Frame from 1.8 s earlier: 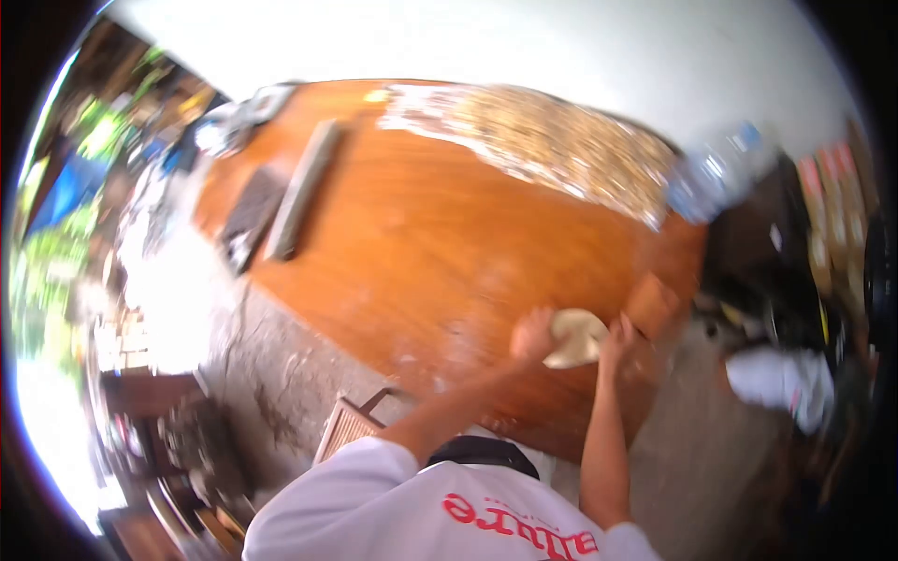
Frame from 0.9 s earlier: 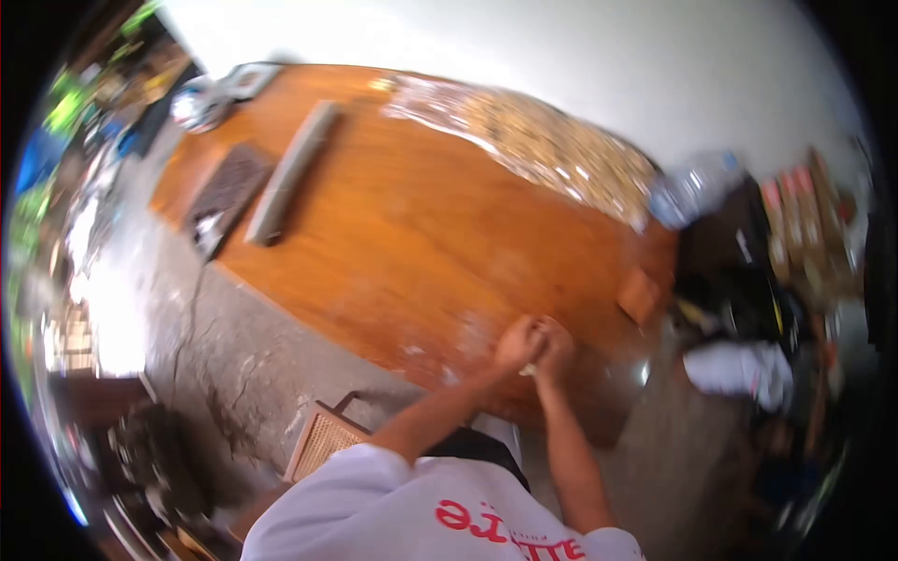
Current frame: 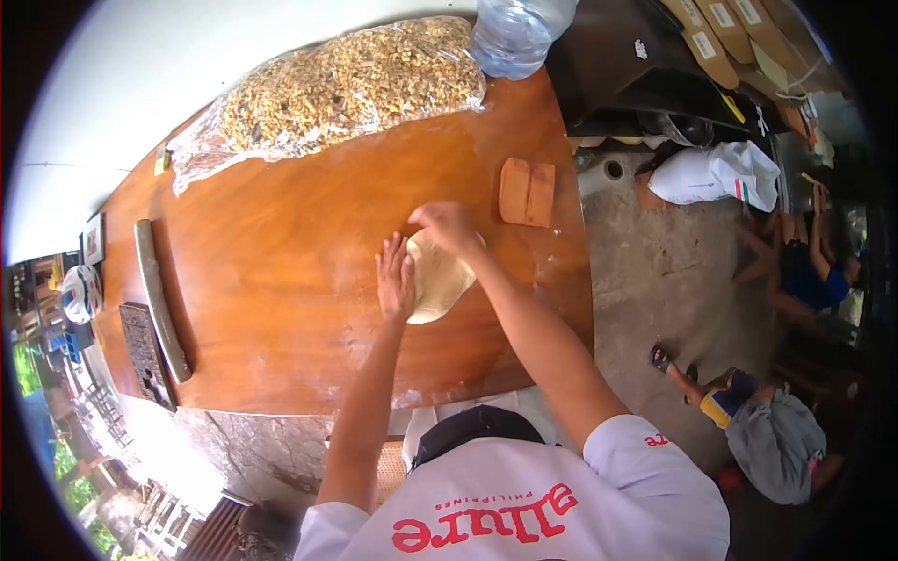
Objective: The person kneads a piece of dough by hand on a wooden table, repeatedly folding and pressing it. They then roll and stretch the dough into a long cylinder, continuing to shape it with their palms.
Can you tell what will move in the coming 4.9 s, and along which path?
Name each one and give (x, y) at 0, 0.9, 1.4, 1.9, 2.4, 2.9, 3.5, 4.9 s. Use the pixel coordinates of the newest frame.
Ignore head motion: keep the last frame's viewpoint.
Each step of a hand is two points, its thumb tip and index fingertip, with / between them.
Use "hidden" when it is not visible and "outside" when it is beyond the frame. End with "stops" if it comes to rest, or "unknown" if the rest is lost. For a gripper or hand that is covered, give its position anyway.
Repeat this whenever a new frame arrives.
pale dough ball: (439, 276) (430, 363) (446, 312) (458, 291) (452, 351) (447, 359) (439, 271) (440, 364)
left hand: (412, 256)/(401, 238) (429, 349)/(428, 329) (437, 299)/(434, 274) (427, 276)/(421, 277) (440, 315)/(436, 297) (446, 364)/(437, 331) (420, 241)/(413, 219) (416, 339)/(421, 324)
right hand: (425, 207)/(422, 203) (428, 354)/(429, 331) (442, 302)/(445, 280) (462, 212)/(451, 212) (445, 372)/(448, 348) (435, 353)/(443, 328) (418, 237)/(421, 219) (425, 361)/(425, 342)

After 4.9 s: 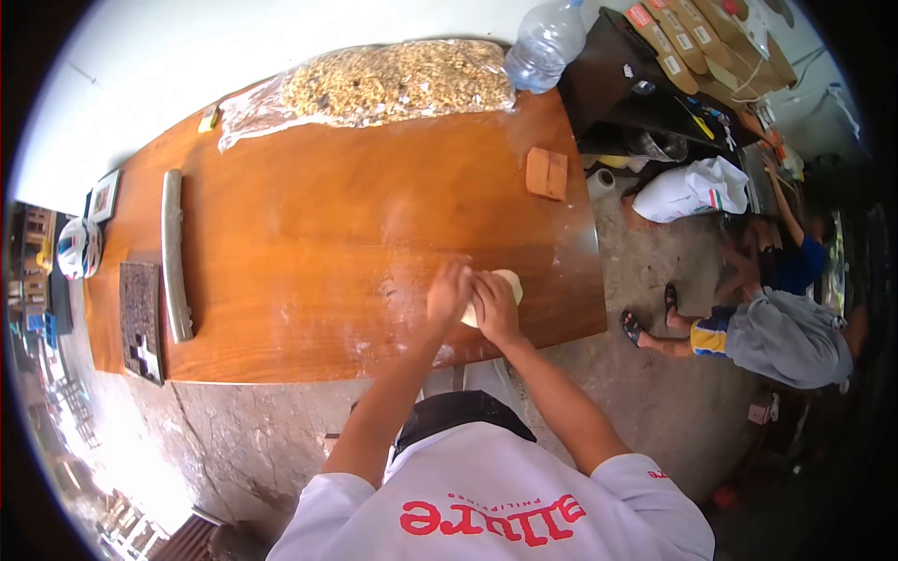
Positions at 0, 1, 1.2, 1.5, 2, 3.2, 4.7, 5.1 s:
pale dough ball: (487, 297) (491, 221) (503, 231) (478, 261) (475, 264) (490, 232) (485, 266) (486, 227)
left hand: (467, 272)/(468, 263) (468, 177)/(455, 165) (488, 214)/(475, 198) (463, 256)/(447, 252) (440, 224)/(435, 225) (485, 215)/(463, 209) (494, 249)/(490, 229) (488, 182)/(475, 162)
right hand: (473, 296)/(474, 276) (484, 184)/(483, 173) (528, 179)/(520, 175) (498, 235)/(498, 218) (479, 201)/(478, 197) (517, 181)/(514, 177) (493, 253)/(503, 233) (499, 194)/(504, 178)

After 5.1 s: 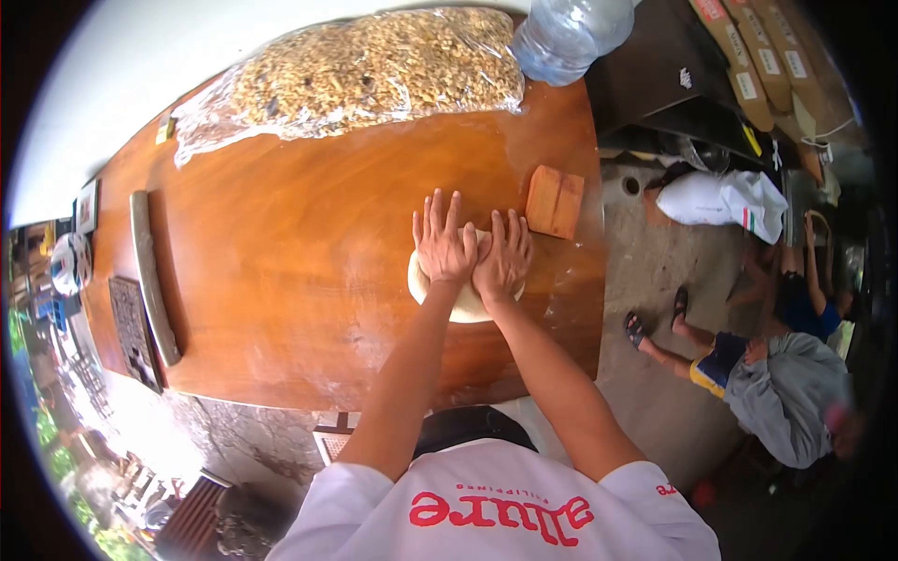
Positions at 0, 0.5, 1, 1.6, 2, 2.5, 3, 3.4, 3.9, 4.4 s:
pale dough ball: (466, 278) (464, 292) (446, 324) (459, 341) (465, 284) (469, 303) (439, 324) (452, 339) (458, 295) (468, 280)
left hand: (471, 225)/(457, 194) (447, 323)/(433, 298) (395, 332)/(394, 320) (454, 354)/(459, 323) (456, 245)/(456, 218) (463, 309)/(433, 297) (409, 296)/(394, 276) (453, 324)/(458, 296) (465, 270)/(468, 242) (442, 268)/(429, 249)
right hand: (486, 236)/(496, 214) (482, 292)/(497, 268) (445, 306)/(453, 299) (459, 339)/(467, 314) (470, 234)/(477, 214) (511, 279)/(508, 266) (448, 316)/(451, 302) (442, 324)/(449, 310) (462, 268)/(474, 245) (546, 224)/(539, 214)

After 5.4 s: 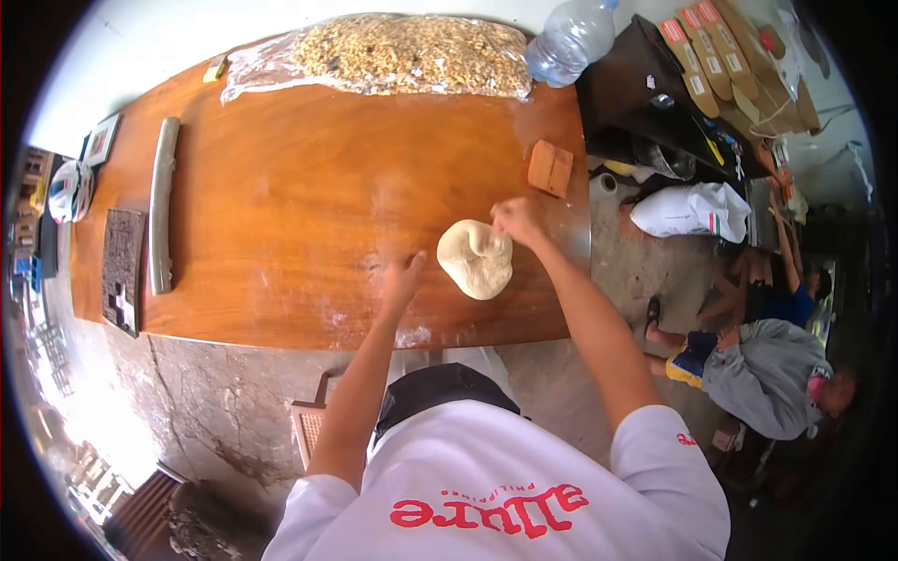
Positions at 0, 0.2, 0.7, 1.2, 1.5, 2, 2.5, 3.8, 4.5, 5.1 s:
pale dough ball: (476, 258) (474, 262) (490, 257) (494, 224) (494, 236) (482, 246) (485, 261) (473, 263) (481, 294) (494, 214)
left hand: (421, 252)/(420, 256) (451, 220)/(441, 209) (478, 232)/(476, 212) (468, 177)/(463, 167) (480, 225)/(458, 212) (419, 247)/(424, 249) (480, 232)/(477, 214) (428, 265)/(416, 259) (492, 298)/(495, 271) (490, 174)/(483, 151)
right hand: (488, 217)/(488, 220) (475, 206)/(475, 202) (484, 238)/(495, 219) (504, 183)/(503, 178) (528, 224)/(527, 215) (471, 267)/(485, 250) (488, 231)/(492, 217) (469, 277)/(476, 261) (487, 297)/(497, 275) (500, 175)/(504, 172)

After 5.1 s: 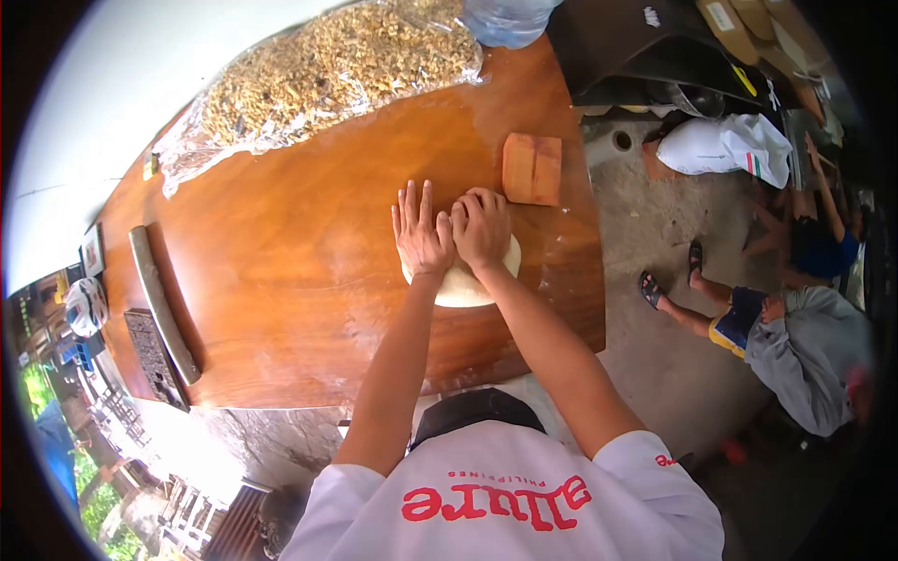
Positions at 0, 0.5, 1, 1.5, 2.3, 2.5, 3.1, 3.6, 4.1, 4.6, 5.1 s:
pale dough ball: (462, 262) (459, 312) (446, 296) (444, 330) (451, 242) (470, 262) (469, 269) (465, 251) (459, 264) (468, 268) (466, 268)
left hand: (444, 213)/(430, 182) (419, 317)/(418, 296) (364, 364)/(373, 353) (410, 332)/(401, 308) (426, 194)/(416, 168) (452, 231)/(442, 202) (454, 267)/(424, 239) (505, 259)/(461, 210) (466, 303)/(446, 271) (450, 283)/(440, 257) (372, 260)/(379, 248)
right hand: (461, 206)/(467, 197) (465, 319)/(474, 288) (437, 290)/(441, 274) (444, 336)/(450, 314) (449, 207)/(446, 175) (457, 242)/(459, 217) (490, 285)/(514, 254) (497, 269)/(514, 235) (463, 291)/(466, 254) (459, 252)/(467, 243) (450, 253)/(453, 223)

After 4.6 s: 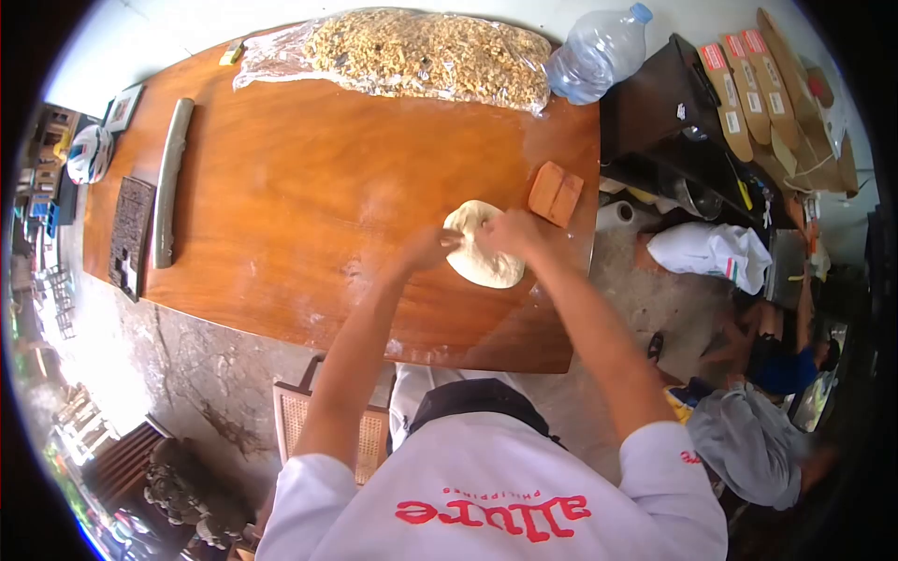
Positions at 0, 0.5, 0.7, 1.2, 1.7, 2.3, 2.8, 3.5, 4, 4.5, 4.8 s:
pale dough ball: (484, 245) (486, 242) (484, 245) (479, 263) (477, 277) (465, 307) (437, 341) (507, 425) (544, 412) (546, 423) (533, 426)
left hand: (468, 250)/(463, 230) (413, 204)/(419, 200) (428, 258)/(432, 257) (418, 303)/(425, 308) (425, 279)/(464, 304) (416, 282)/(458, 281) (376, 283)/(438, 280) (449, 377)/(478, 335) (538, 340)/(571, 347) (518, 403)/(560, 382) (517, 404)/(535, 369)
right hand: (484, 229)/(490, 227) (480, 222)/(488, 204) (472, 207)/(478, 192) (486, 286)/(477, 266) (477, 292)/(486, 282) (487, 288)/(486, 281) (490, 381)/(529, 337) (586, 444)/(563, 417) (621, 437)/(601, 404) (645, 417)/(638, 384) (594, 439)/(596, 393)

